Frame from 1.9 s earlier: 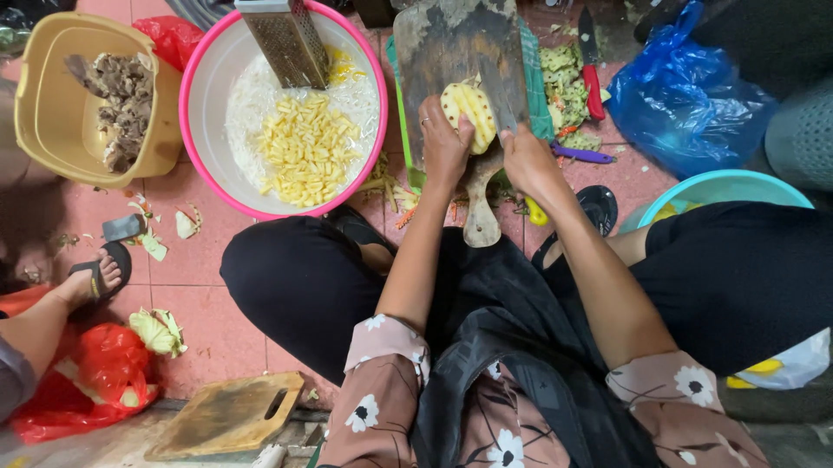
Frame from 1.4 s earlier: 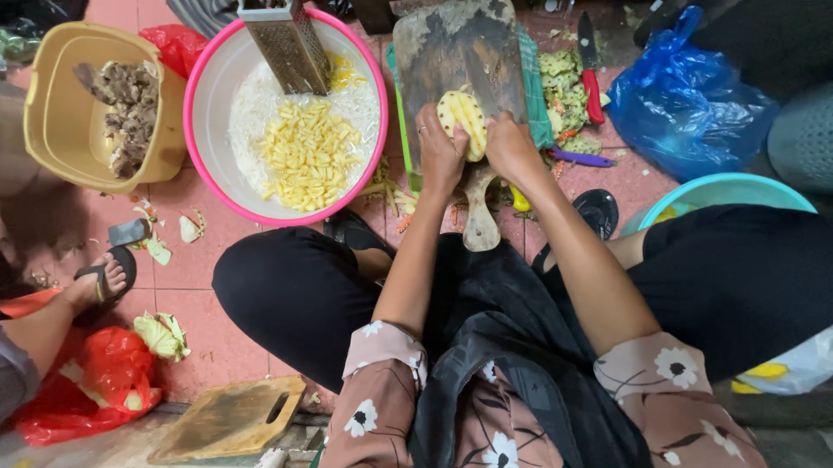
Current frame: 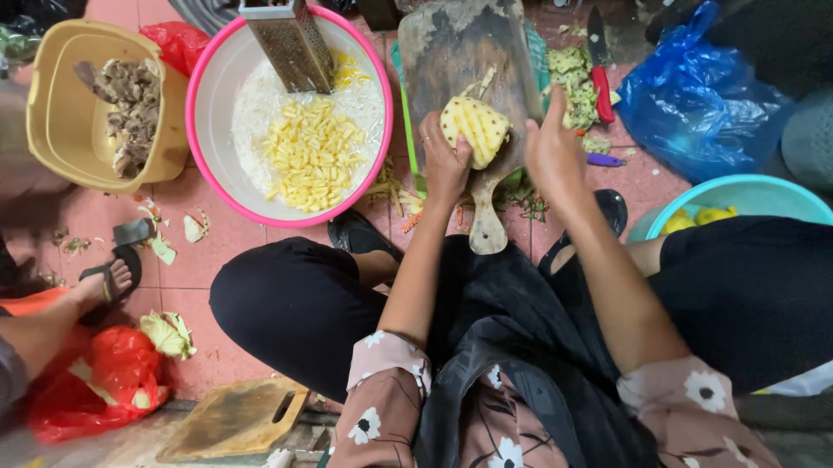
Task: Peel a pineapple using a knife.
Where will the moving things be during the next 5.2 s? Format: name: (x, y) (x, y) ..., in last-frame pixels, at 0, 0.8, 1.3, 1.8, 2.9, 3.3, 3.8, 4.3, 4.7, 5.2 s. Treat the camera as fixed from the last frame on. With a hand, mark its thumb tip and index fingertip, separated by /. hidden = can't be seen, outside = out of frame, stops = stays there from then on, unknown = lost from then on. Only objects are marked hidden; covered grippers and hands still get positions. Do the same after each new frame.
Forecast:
yellow-handled knife: (553, 110) (506, 156) (515, 140) (513, 131) (524, 156) (520, 156) (511, 141) (503, 133) (510, 120) (509, 108)
right hand: (532, 119)/(560, 81) (524, 193)/(505, 145) (524, 164)/(500, 114) (525, 157)/(502, 108) (524, 156)/(523, 115) (518, 162)/(515, 121) (510, 136)/(517, 104) (476, 162)/(505, 97) (498, 135)/(509, 137) (494, 138)/(502, 131)

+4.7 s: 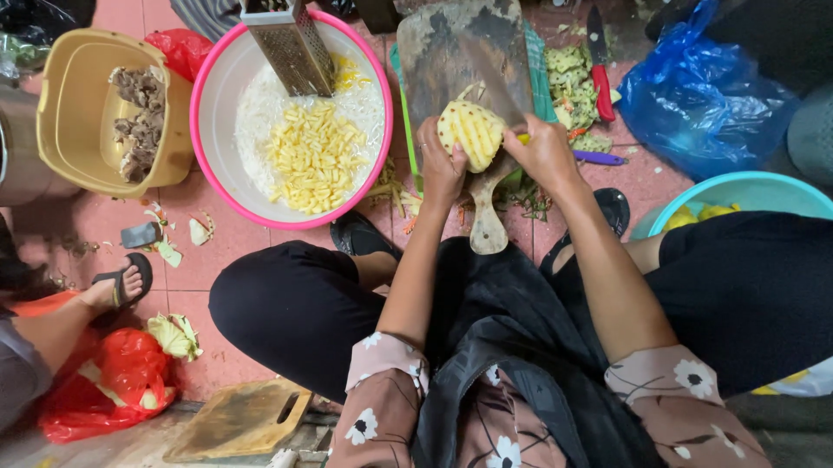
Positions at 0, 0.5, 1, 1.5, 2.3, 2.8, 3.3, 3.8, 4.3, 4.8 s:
peeled pineapple: (470, 134) (469, 133) (471, 132) (474, 114) (473, 113) (472, 112) (471, 112) (470, 109) (469, 111) (469, 118)
yellow-handled knife: (510, 117) (510, 105) (545, 102) (523, 116) (513, 155) (500, 151) (498, 139) (499, 126) (495, 118) (513, 115)
left hand: (459, 147)/(439, 118) (457, 145)/(439, 118) (474, 125)/(433, 103) (469, 118)/(440, 102) (469, 116)/(438, 88) (473, 118)/(441, 88) (470, 121)/(440, 90) (470, 115)/(437, 88) (471, 115)/(437, 89) (473, 121)/(436, 95)
right hand: (499, 133)/(510, 134) (495, 135)/(503, 129) (517, 119)/(540, 119) (515, 111)/(507, 129) (507, 165)/(507, 132) (509, 167)/(509, 139) (500, 148)/(510, 137) (508, 141)/(510, 128) (505, 125)/(511, 113) (503, 129)/(512, 119)

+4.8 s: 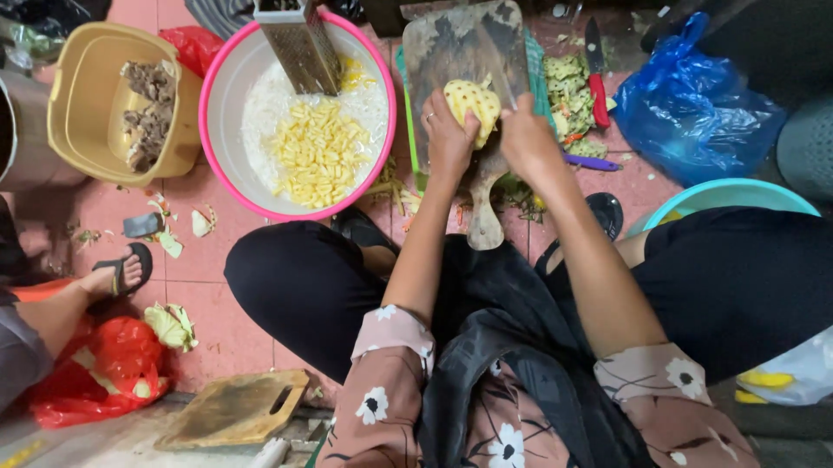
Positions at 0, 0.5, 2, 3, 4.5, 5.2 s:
yellow-handled knife: (513, 107) (513, 134) (516, 128) (500, 132) (505, 137) (493, 134)
left hand: (474, 115)/(440, 89) (471, 112)/(439, 87) (472, 127)/(441, 96) (465, 137)/(434, 107) (469, 113)/(440, 90) (471, 106)/(439, 91)
right hand: (503, 118)/(512, 111) (513, 138)/(518, 148) (519, 107)/(510, 131) (489, 141)/(498, 145) (513, 161)/(502, 113) (509, 168)/(492, 122)

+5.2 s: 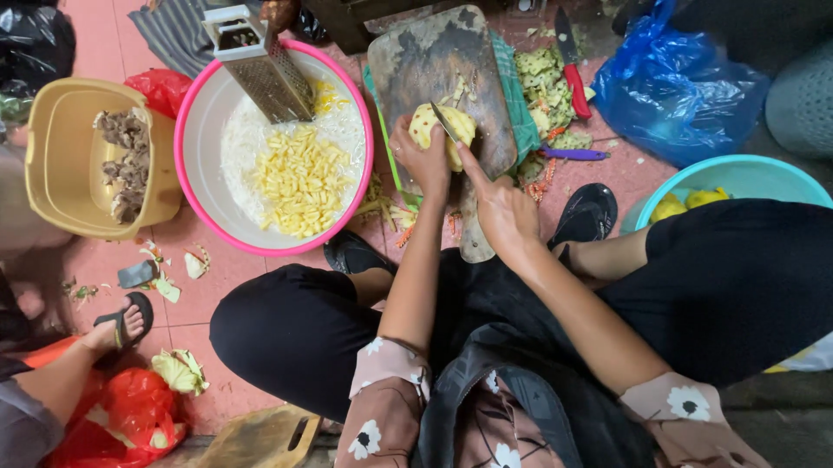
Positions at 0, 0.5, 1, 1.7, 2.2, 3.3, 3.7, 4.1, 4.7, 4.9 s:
yellow-handled knife: (467, 156) (462, 142) (483, 168) (475, 154) (470, 147) (467, 159) (461, 160) (448, 134) (502, 91) (540, 54)
left hand: (443, 126)/(409, 115) (444, 127)/(411, 118) (442, 128)/(409, 119) (442, 131)/(410, 121) (443, 134)/(410, 123) (440, 136)/(409, 123) (440, 137)/(408, 123) (443, 130)/(410, 117) (436, 152)/(407, 137) (433, 149)/(405, 133)
right hand: (489, 187)/(463, 146) (474, 165)/(449, 122) (482, 172)/(475, 128) (470, 155)/(460, 113) (462, 131)/(468, 99) (470, 172)/(455, 132) (477, 182)/(457, 139) (467, 141)/(438, 115) (483, 100)/(492, 90) (533, 68)/(545, 85)

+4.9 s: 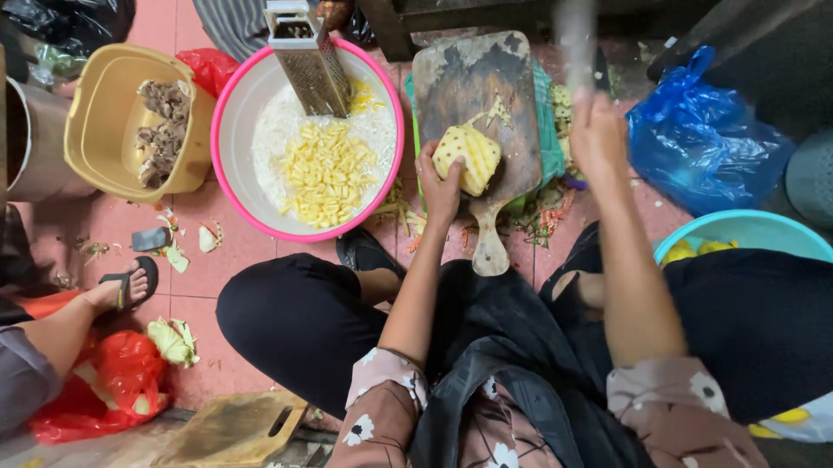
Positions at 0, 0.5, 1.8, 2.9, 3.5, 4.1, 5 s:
yellow-handled knife: (582, 85) (499, 170) (486, 166) (496, 157) (497, 167) (487, 156) (487, 160)
left hand: (464, 160)/(439, 141) (468, 142)/(446, 126) (472, 155)/(442, 130) (478, 158)/(448, 132) (479, 156)/(448, 130) (478, 158)/(447, 130) (471, 166)/(443, 138)
right hand: (573, 96)/(581, 114) (505, 201)/(497, 161) (496, 188)/(474, 143) (496, 173)/(496, 122) (492, 174)/(489, 132) (485, 164)/(481, 123) (480, 147)/(488, 112)

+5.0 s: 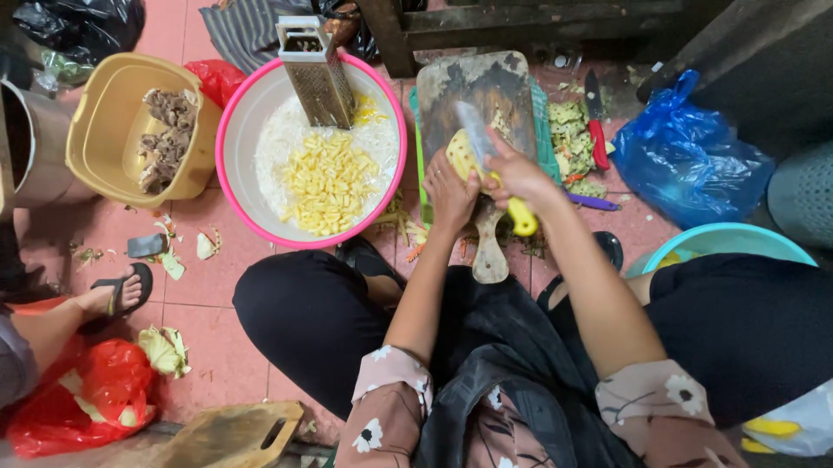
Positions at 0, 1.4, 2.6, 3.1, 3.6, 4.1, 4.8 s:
peeled pineapple: (467, 157) (491, 152) (486, 147) (489, 147) (486, 153) (488, 147) (488, 146)
yellow-handled knife: (492, 166) (538, 141) (526, 184) (540, 210) (613, 135) (500, 183) (496, 169)
left hand: (475, 174)/(447, 147) (477, 175)/(479, 169) (474, 155)/(458, 126) (475, 157)/(461, 127) (474, 161)/(457, 135) (478, 154)/(458, 131) (477, 154)/(458, 129)
right hand: (486, 153)/(493, 121) (522, 138)/(531, 144) (537, 214)/(525, 179) (542, 208)/(534, 173) (598, 170)/(607, 114) (528, 223)/(500, 179) (525, 207)/(494, 161)

